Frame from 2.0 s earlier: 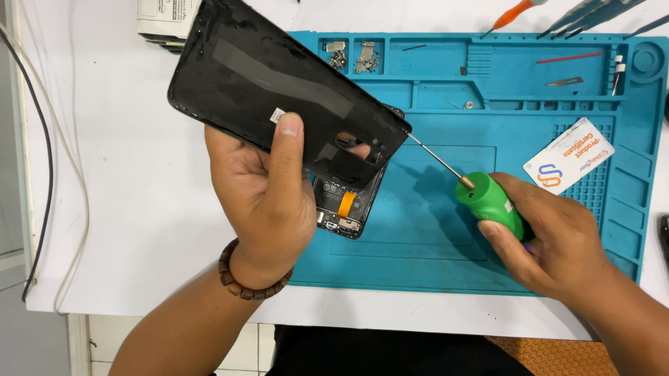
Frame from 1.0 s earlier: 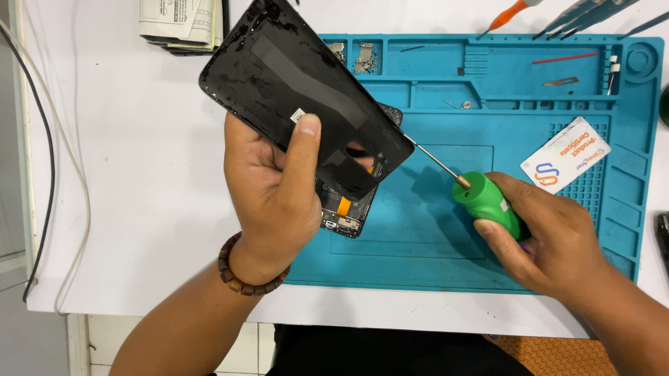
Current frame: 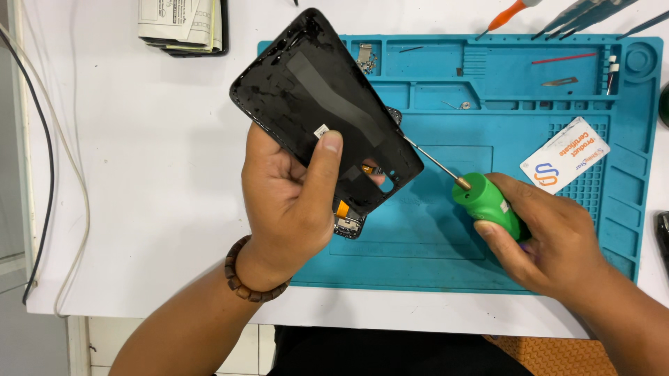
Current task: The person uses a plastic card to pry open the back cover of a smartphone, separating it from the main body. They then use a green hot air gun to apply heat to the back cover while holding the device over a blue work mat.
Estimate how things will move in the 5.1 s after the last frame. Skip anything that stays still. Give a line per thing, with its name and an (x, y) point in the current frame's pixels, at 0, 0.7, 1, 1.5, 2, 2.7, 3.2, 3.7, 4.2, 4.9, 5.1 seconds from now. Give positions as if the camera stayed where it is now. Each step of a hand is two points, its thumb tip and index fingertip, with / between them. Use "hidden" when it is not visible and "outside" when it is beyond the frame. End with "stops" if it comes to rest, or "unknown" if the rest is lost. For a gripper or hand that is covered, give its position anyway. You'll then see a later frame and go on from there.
black phone back cover: (324, 110) (345, 113) (350, 116) (333, 116) (345, 122) (352, 126) (358, 133) (362, 138) (367, 142) (372, 146) (373, 147)
left hand: (335, 138)/(320, 112) (350, 136)/(339, 112) (354, 137)/(341, 111) (340, 140)/(328, 106) (353, 146)/(344, 122) (358, 151)/(349, 125) (365, 155)/(356, 128) (366, 158)/(360, 134) (372, 162)/(368, 136) (377, 166)/(375, 136) (378, 165)/(376, 136)
right hand: (482, 224)/(481, 185) (524, 211)/(470, 187) (515, 218)/(471, 187) (491, 228)/(479, 194) stops

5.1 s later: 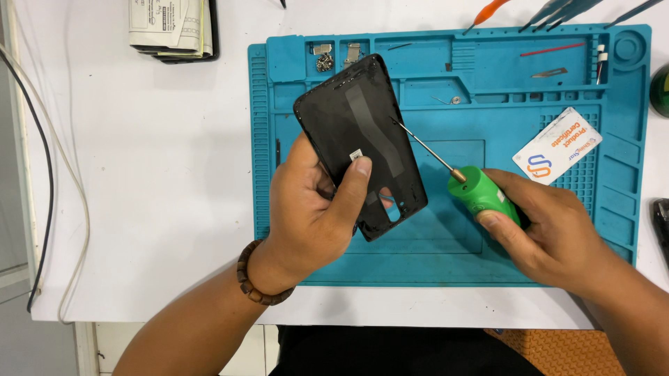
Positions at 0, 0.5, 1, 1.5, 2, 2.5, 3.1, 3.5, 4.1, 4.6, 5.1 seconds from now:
black phone back cover: (361, 144) (361, 145) (364, 146) (363, 147) (368, 150) (372, 153) (379, 159) (381, 161) (383, 165) stops
green rotary tool with metal shaft: (482, 197) (481, 198) (481, 198) (481, 198) (481, 196) (483, 195) (484, 194) (485, 191) (488, 189) stops
left hand: (365, 161)/(363, 133) (367, 162)/(365, 137) (369, 163)/(367, 137) (371, 163)/(368, 135) (377, 166)/(372, 139) (378, 169)/(375, 137) (384, 173)/(381, 137) (386, 177)/(386, 140) (388, 178)/(389, 141) stops
right hand: (485, 216)/(475, 179) (485, 218)/(473, 179) (486, 217)/(473, 178) (485, 217)/(474, 179) (486, 215)/(475, 179) (487, 215)/(474, 179) (491, 212)/(476, 182) (492, 210)/(475, 178) (494, 207)/(474, 179) (494, 203)/(477, 173) (499, 201)/(480, 177)

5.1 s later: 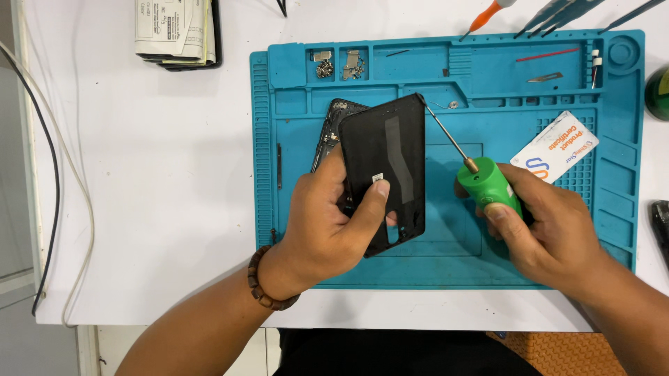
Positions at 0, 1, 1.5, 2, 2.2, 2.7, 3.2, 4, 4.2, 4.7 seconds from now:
black phone back cover: (384, 170) (374, 162) (341, 177) (325, 188) (321, 191) (318, 194) (315, 197) (315, 200) stops
green rotary tool with metal shaft: (488, 189) (502, 192) (494, 201) (488, 206) stops
left hand: (386, 183)/(387, 148) (372, 177)/(372, 155) (335, 173)/(348, 163) (320, 188)/(340, 172) (317, 189)/(321, 183) (313, 193)/(310, 192) (309, 195)/(323, 186) (312, 198)/(323, 192) (313, 197)/(325, 191) (318, 198)/(337, 191)
right hand: (496, 203)/(477, 180) (509, 208)/(489, 175) (496, 221)/(485, 179) (489, 228)/(478, 187) stops

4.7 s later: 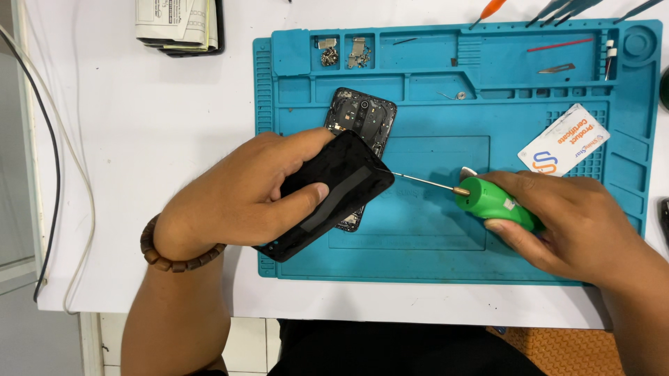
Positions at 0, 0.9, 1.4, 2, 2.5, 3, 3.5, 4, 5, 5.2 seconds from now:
black phone back cover: (324, 193) (328, 192) (335, 191) (343, 197) (347, 197) (346, 195) (350, 199) (352, 203) (353, 210) (359, 175)
green rotary tool with metal shaft: (491, 202) (492, 202) (492, 200) (494, 199) (494, 200) (493, 200) (495, 197) (494, 196) (496, 196) (509, 190)
left hand: (322, 190)/(341, 182) (326, 189)/(358, 171) (333, 187)/(356, 174) (342, 191)/(357, 183) (346, 194)/(363, 180) (346, 190)/(352, 184) (348, 194)/(360, 187) (353, 198)/(365, 192) (356, 207)/(363, 204) (358, 171)/(348, 169)
right hand: (493, 226)/(485, 180) (493, 225)/(483, 181) (494, 224)/(484, 178) (495, 220)/(486, 179) (496, 222)/(488, 179) (496, 222)/(488, 179) (498, 220)/(493, 176) (496, 219)/(491, 175) (498, 218)/(491, 176) (512, 212)/(507, 168)

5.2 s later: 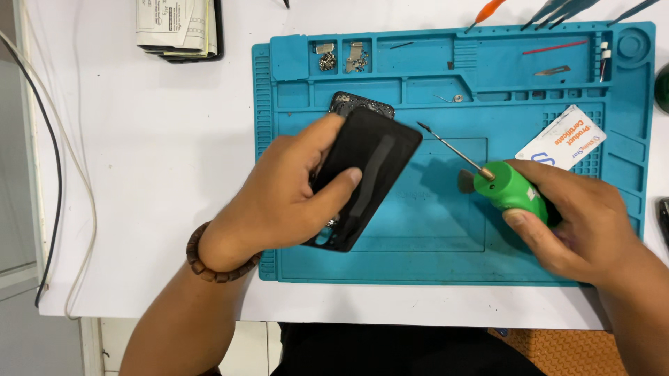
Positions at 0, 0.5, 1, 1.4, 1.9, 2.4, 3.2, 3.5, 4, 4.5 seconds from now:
black phone back cover: (359, 176) (372, 167) (376, 175) (379, 178) (380, 178) (381, 179) (391, 247) (392, 170) (331, 123) (277, 90)
green rotary tool with metal shaft: (508, 191) (494, 194) (493, 192) (493, 190) (495, 188) (495, 187) (485, 188) (511, 158) (487, 181) (474, 184)
left hand: (357, 173)/(347, 171) (377, 167)/(366, 140) (381, 175)/(368, 148) (382, 178)/(372, 145) (382, 179)/(364, 164) (383, 181)/(366, 164) (402, 241)/(400, 238) (284, 126)/(398, 122) (344, 140)/(354, 127) (286, 105)/(295, 89)
right hand: (511, 213)/(506, 168) (496, 216)/(494, 175) (496, 213)/(492, 172) (496, 213)/(493, 172) (499, 210)/(496, 170) (499, 207)/(496, 170) (457, 215)/(458, 180) (473, 169)/(481, 145) (467, 197)/(464, 167) (467, 207)/(465, 166)

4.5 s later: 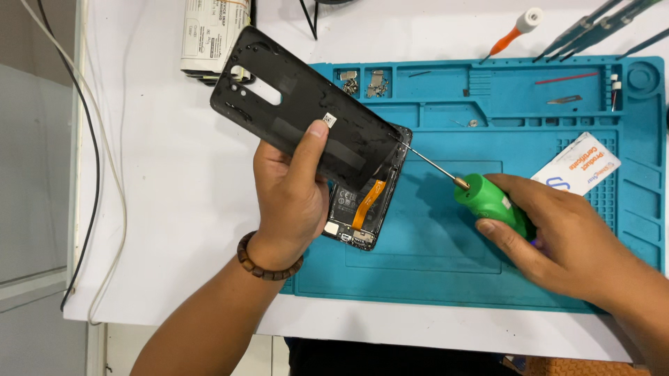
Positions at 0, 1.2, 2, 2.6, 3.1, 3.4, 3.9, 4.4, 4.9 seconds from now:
black phone back cover: (308, 111) (306, 117) (315, 117) (321, 120) (331, 124) (334, 125) (338, 127) (340, 130) (346, 134)
left hand: (316, 124)/(324, 110) (324, 135)/(330, 128) (334, 136)/(337, 154) (341, 139)/(335, 174) (352, 147)/(357, 168) (355, 149)/(361, 164) (357, 151)/(362, 177) (361, 155)/(341, 194) (368, 159)/(337, 204)

